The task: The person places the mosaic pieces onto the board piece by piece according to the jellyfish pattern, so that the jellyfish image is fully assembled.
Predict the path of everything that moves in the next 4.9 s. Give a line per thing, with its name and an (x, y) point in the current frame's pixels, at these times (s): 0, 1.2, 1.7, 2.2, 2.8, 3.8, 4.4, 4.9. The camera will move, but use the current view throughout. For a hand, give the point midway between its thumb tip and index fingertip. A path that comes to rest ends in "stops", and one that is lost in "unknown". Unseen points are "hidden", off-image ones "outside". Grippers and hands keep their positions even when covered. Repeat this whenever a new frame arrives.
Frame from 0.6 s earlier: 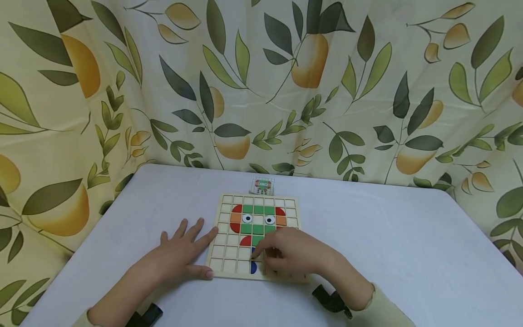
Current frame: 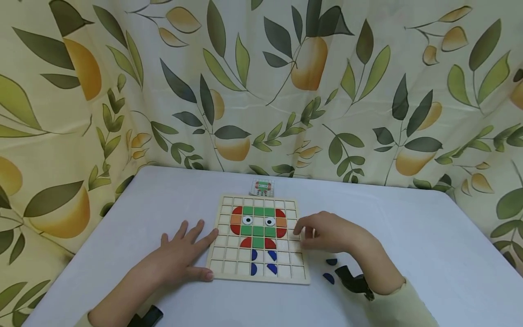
blue semicircle mosaic piece: (331, 262) (311, 235) (278, 239) (246, 254) (241, 256) stops
blue semicircle mosaic piece: (328, 278) (328, 278) (328, 278) (328, 278) (328, 278) (328, 278) (331, 279) (318, 252)
right hand: (307, 244) (320, 237) (286, 240) (255, 255) (249, 254) (313, 245) (328, 268) (322, 247)

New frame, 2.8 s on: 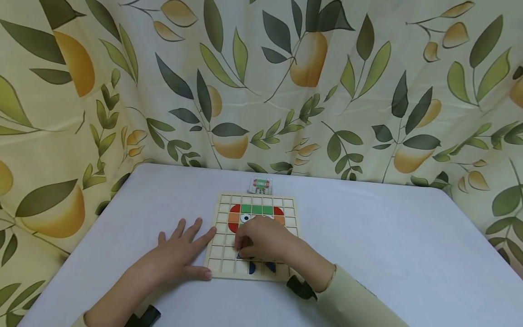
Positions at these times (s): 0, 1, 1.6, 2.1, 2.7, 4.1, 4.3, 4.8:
blue semicircle mosaic piece: (327, 276) (327, 276) (329, 277) (316, 250) hidden (238, 268) stops
right hand: (248, 253) (311, 244) (326, 266) (321, 245) (318, 244) (248, 264) (247, 266) (253, 260)

